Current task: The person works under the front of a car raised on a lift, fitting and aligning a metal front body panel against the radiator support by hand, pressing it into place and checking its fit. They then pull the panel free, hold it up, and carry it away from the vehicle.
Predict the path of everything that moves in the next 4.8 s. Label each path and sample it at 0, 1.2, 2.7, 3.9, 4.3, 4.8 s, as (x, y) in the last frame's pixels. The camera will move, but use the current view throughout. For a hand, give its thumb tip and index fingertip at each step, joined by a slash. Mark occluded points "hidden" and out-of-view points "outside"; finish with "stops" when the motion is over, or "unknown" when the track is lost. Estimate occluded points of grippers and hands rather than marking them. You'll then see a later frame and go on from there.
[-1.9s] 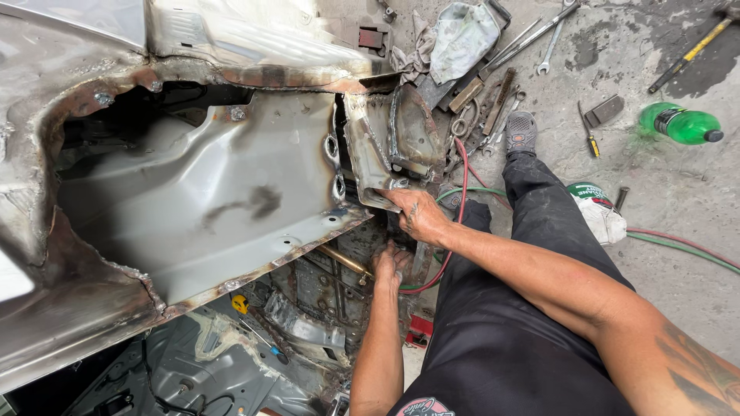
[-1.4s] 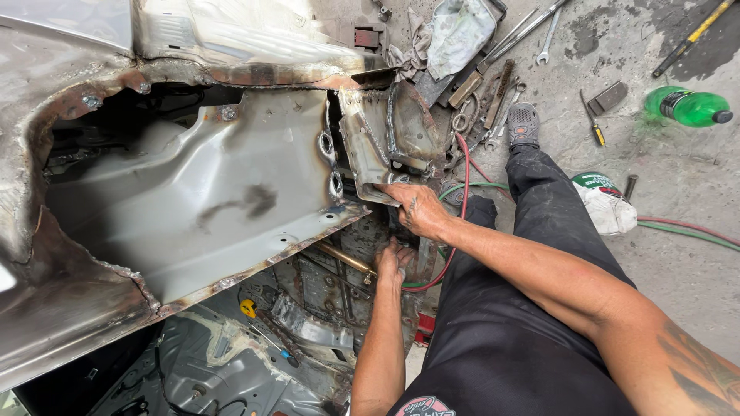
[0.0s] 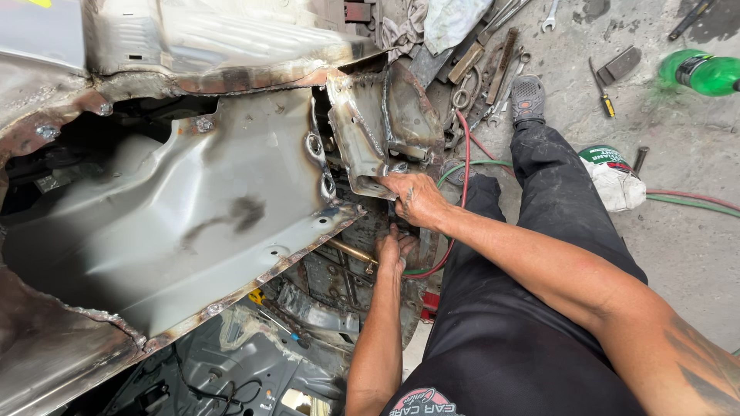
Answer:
curved gray metal body panel: (390, 148) (384, 152) (404, 141) (409, 134) (408, 143) (408, 145)
left hand: (394, 221)/(401, 227) (394, 216)/(405, 230) (408, 215)/(404, 213) (431, 207)/(400, 196) (438, 206)/(394, 198) (439, 204)/(393, 201)
right hand: (403, 200)/(379, 176) (405, 206)/(382, 183) (421, 161)/(406, 152) (419, 143)/(422, 144) (414, 155)/(429, 153) (413, 163)/(434, 165)

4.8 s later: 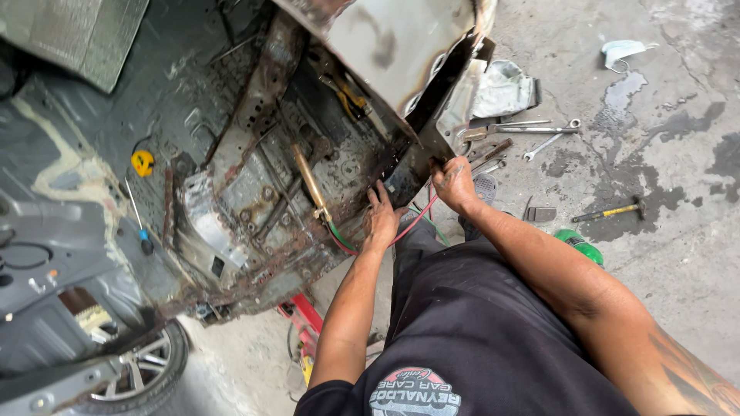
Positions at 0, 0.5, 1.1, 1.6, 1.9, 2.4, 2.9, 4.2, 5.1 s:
curved gray metal body panel: (430, 148) (433, 140) (432, 135) (442, 137) (436, 146) (456, 131) (462, 134) (446, 141) (442, 139)
left hand: (407, 209)/(375, 180) (412, 208)/(376, 178) (410, 206)/(374, 177) (416, 203)/(378, 177) (411, 194)/(370, 188) (410, 179)/(414, 191) (416, 184)/(420, 196) (395, 178)/(393, 187) (400, 228)/(398, 229)
right hand: (431, 162)/(442, 175) (435, 158)/(443, 169) (435, 155)/(433, 145) (446, 148)/(444, 145) (456, 143)/(454, 142) (471, 143)/(471, 143) (479, 145)/(482, 147) (460, 141)/(461, 147) (461, 138)/(459, 140)

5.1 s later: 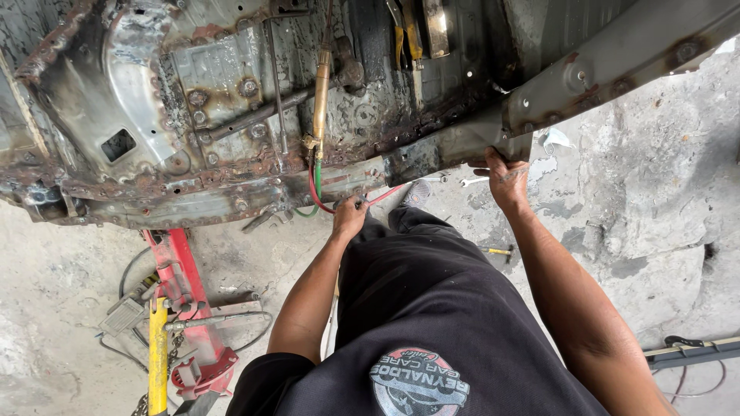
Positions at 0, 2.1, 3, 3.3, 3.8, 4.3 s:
right hand: (489, 148)/(481, 148) (484, 141)/(482, 135) (501, 151)/(506, 148) stops

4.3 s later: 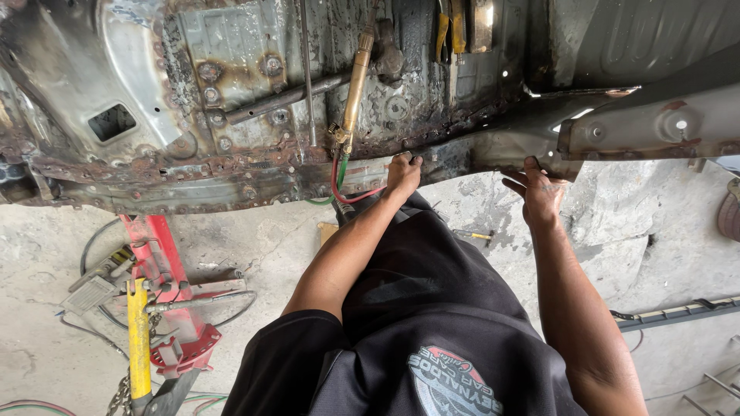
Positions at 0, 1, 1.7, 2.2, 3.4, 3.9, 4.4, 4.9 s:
curved gray metal body panel: (506, 141) (472, 184) (439, 139) (438, 144) (400, 67) (400, 153) (460, 194) (507, 157)
left hand: (424, 151)/(415, 161) (412, 170)/(421, 168) (420, 178)/(419, 175) (420, 174)/(428, 177) (344, 163)/(356, 127) (309, 185)/(325, 164) (402, 169)/(403, 144) (446, 140)/(451, 111)
right hand: (529, 159)/(530, 156) (493, 216)/(488, 214) (455, 205)/(441, 188) (442, 218)/(431, 202) (458, 179)/(457, 155) (473, 191)/(462, 177) (503, 238)/(496, 227) (560, 172)/(548, 172)

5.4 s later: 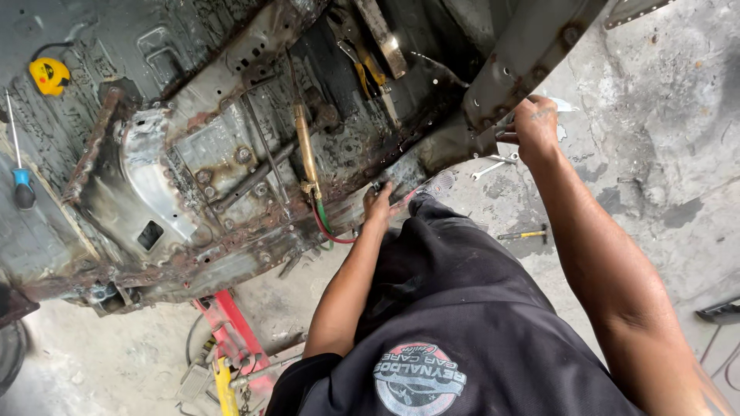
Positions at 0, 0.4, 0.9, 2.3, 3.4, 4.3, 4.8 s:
curved gray metal body panel: (451, 144) (442, 148) (429, 145) (431, 132) (432, 125) (437, 126) (438, 128)
left hand: (388, 181)/(382, 179) (385, 179)/(382, 175) (375, 183)/(372, 183) (373, 180)/(366, 189) (368, 182)/(351, 191) (374, 181)/(360, 185) (376, 179)/(360, 185)
right hand: (512, 94)/(505, 103) (496, 111)/(498, 95) (480, 119)/(483, 97) (457, 127)/(457, 110) (456, 126)/(453, 107) (468, 127)/(455, 129) (470, 126)/(452, 134)

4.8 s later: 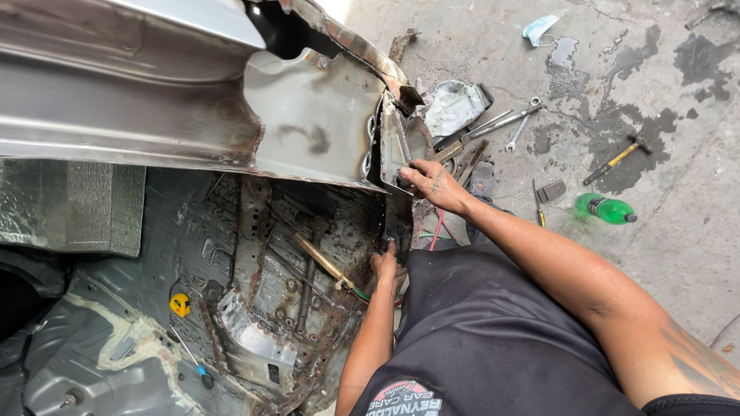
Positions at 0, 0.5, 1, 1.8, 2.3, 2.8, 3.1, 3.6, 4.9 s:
curved gray metal body panel: (401, 171) (401, 172) (400, 174) (409, 188) (409, 187) (414, 181) stops
left hand: (393, 237)/(387, 247) (392, 237)/(386, 249) (392, 238)/(387, 249) (397, 234)/(386, 239) (399, 230)/(389, 233) (399, 233)/(398, 235) (407, 247)/(410, 244) (400, 234)/(403, 232) (394, 232)/(399, 230)
right hand: (403, 170)/(404, 178) (406, 176)/(403, 184) (402, 176)/(406, 180) (412, 164)/(417, 172) (417, 155)/(419, 163) (427, 152)/(420, 151) (424, 154)/(419, 151) (421, 157)/(412, 153) (427, 158)/(415, 151)

